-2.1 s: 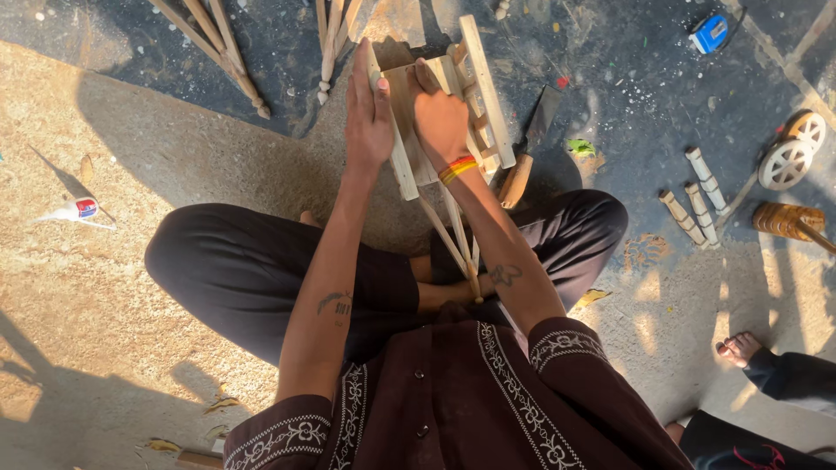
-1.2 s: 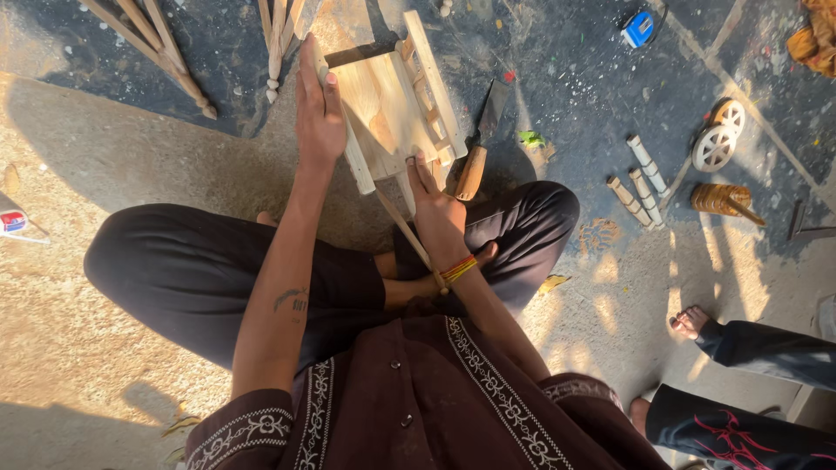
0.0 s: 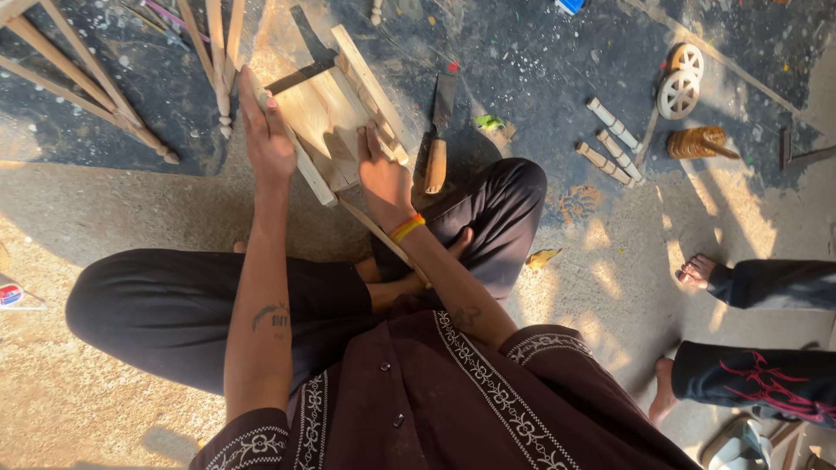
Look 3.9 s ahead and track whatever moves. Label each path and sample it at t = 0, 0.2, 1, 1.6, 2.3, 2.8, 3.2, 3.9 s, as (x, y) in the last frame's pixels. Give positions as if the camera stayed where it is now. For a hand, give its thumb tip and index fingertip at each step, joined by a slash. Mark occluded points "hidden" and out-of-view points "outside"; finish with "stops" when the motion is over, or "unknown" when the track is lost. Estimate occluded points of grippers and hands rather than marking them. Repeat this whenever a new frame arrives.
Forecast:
miniature wooden cart: (327, 127) (325, 125) (336, 123) (337, 122) (337, 122) (343, 120) (339, 121) (329, 123)
small piece of sandpaper: (367, 128) (377, 148) (386, 145) (353, 160) (365, 160) (382, 147) (372, 153) (368, 152)
right hand: (378, 161)/(367, 118) (391, 181)/(376, 143) (400, 181)/(380, 149) (383, 190)/(364, 159) (389, 194)/(367, 161) (399, 190)/(381, 153) (385, 187)/(372, 153) (371, 181)/(365, 157)

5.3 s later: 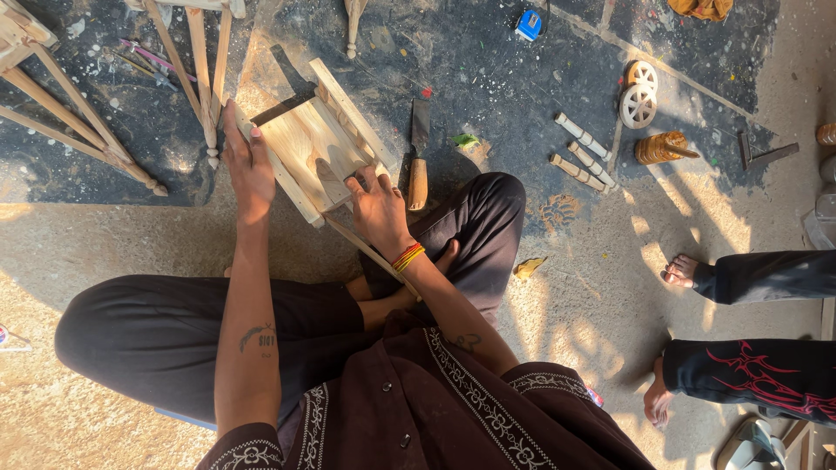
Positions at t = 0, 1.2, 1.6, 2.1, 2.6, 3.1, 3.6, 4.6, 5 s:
miniature wooden cart: (315, 151) (317, 152) (327, 151) (333, 157) (330, 154) stops
left hand: (251, 128)/(229, 103) (254, 123)/(228, 92) (266, 129)/(243, 104) (268, 134)/(250, 107) (267, 135)/(251, 108) (266, 131)/(252, 106) (267, 132)/(248, 106) (266, 127)/(249, 102) (262, 126)/(243, 99)
right hand: (361, 198)/(350, 182) (372, 206)/(354, 180) (381, 206)/(362, 180) (328, 133)/(316, 100) (379, 190)/(357, 156) (383, 214)/(356, 181) (343, 160)/(318, 130) (323, 135)/(307, 107) (300, 124)/(304, 125)

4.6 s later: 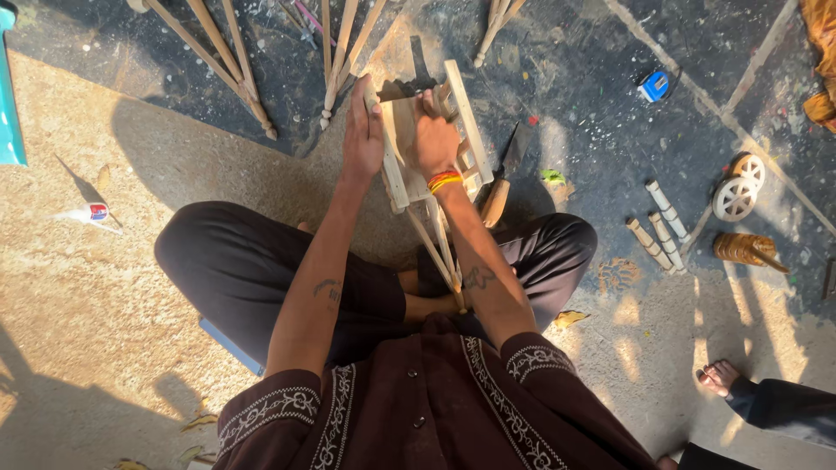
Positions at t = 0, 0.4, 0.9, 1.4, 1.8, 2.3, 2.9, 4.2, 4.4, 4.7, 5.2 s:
small piece of sandpaper: hidden hidden hidden hidden (414, 198) (451, 183) (408, 195) hidden hidden hidden hidden
left hand: (374, 104)/(366, 77) (371, 102)/(363, 73) (372, 107)/(363, 78) (372, 107)/(362, 80) (370, 110)/(362, 80) (368, 110)/(361, 78) (368, 102)/(360, 69) (365, 114)/(357, 86) (364, 113)/(355, 84) (364, 107)/(356, 81) (375, 90)/(342, 56)
right hand: (419, 126)/(415, 96) (404, 111)/(407, 112) (400, 118)/(404, 123) (406, 125)/(402, 87) (432, 232)/(412, 205) (448, 225)/(441, 189) (423, 221)/(415, 185) (408, 192)/(399, 158) (396, 139)/(388, 100) (430, 193)/(424, 156) (441, 227)/(426, 202)

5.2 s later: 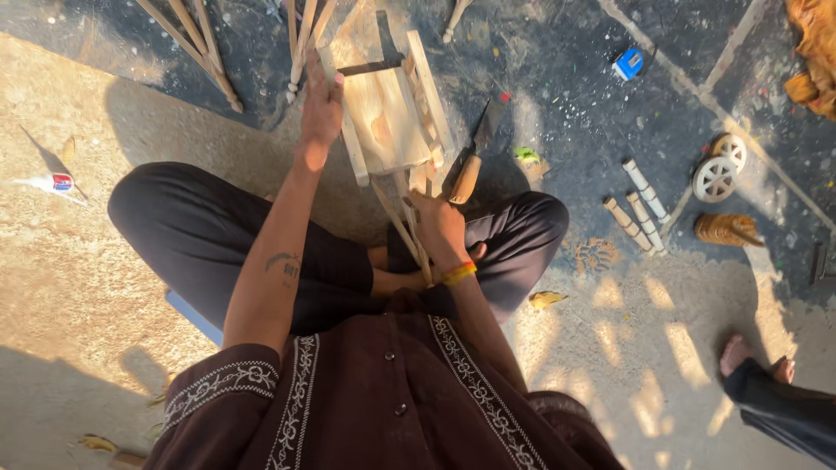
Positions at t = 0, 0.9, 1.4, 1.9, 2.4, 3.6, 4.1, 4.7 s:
miniature wooden cart: (385, 119) (403, 69) (406, 77) (408, 77) (413, 75) (415, 90) (415, 98) (419, 99)
knife with wooden handle: (475, 151) (475, 151) (475, 151) (475, 151) (475, 151) (483, 151) (416, 223) (403, 219)
small piece of sandpaper: hidden (427, 157) (373, 195) (418, 130) (412, 169) (533, 176) stops
left hand: (346, 68)/(314, 35) (371, 155)/(378, 152) (360, 203)/(377, 211) (366, 205)/(378, 218) (370, 205)/(387, 208) (391, 225)/(402, 237) (382, 193)/(386, 191) (381, 176)/(399, 178)
right hand: (417, 208)/(401, 183) (446, 171)/(436, 153) (409, 210)/(377, 182) (415, 184)/(411, 145) (423, 201)/(420, 160) (469, 149)/(502, 124) (412, 240)/(416, 203) (402, 232)/(395, 193)

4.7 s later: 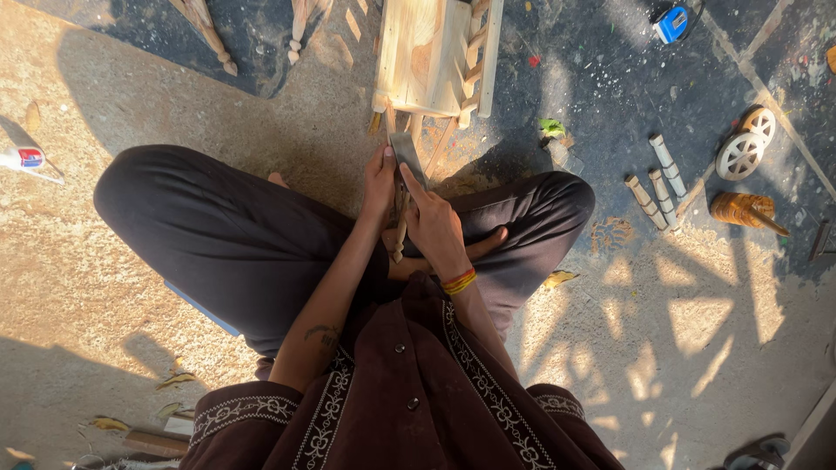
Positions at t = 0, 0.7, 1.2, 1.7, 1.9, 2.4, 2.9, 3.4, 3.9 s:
miniature wooden cart: (432, 56) (433, 56) (435, 54) (432, 52) (429, 52) (427, 54) (447, 59) (474, 75) (470, 72)
knife with wooden handle: (418, 198) (419, 199) (415, 183) (434, 213) (425, 203) (423, 205) (423, 189) (423, 189) (416, 190)
left hand: (389, 143)/(407, 145) (389, 145)/(405, 157) (394, 142)/(405, 158) (390, 110)/(398, 143) (382, 121)/(400, 133) (390, 132)/(401, 129) (396, 129)/(410, 139) (404, 120)/(419, 119) (402, 118)/(415, 122)
right hand: (413, 208)/(406, 166) (418, 206)/(405, 158) (403, 175)/(402, 136) (429, 217)/(437, 188) (423, 202)/(424, 166) (413, 172)/(402, 186) (414, 157)/(409, 159) (420, 144)/(411, 153) (411, 145)/(405, 150)

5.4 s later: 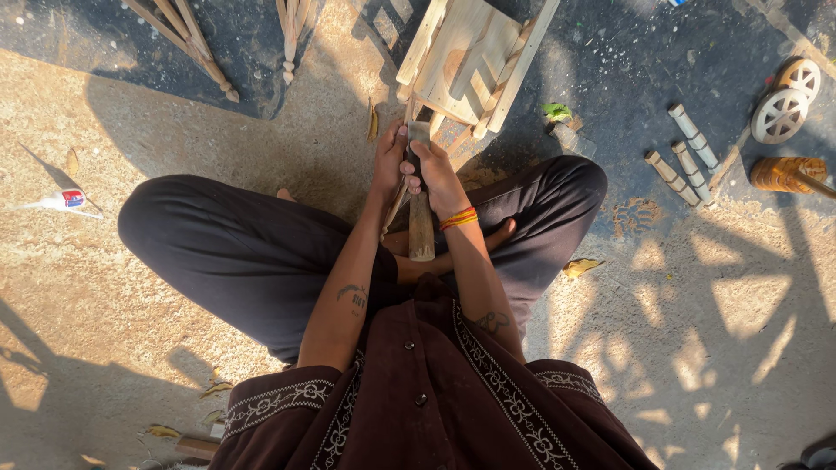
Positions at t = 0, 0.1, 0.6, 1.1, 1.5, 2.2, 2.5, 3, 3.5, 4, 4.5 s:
knife with wooden handle: (421, 188) (421, 189) (420, 182) (420, 186) (420, 180) (419, 173) (412, 177) (414, 184) (415, 176) (412, 165) (412, 174)
right hand: (412, 138)/(408, 145) (413, 141)/(409, 146) (415, 135)/(408, 137) (411, 137)/(409, 145) (411, 130)/(406, 133) (409, 120)/(402, 132) (409, 122)/(401, 129) (409, 133)/(401, 132) (407, 121)/(398, 127) (406, 106)/(399, 121) (407, 111)/(399, 118)

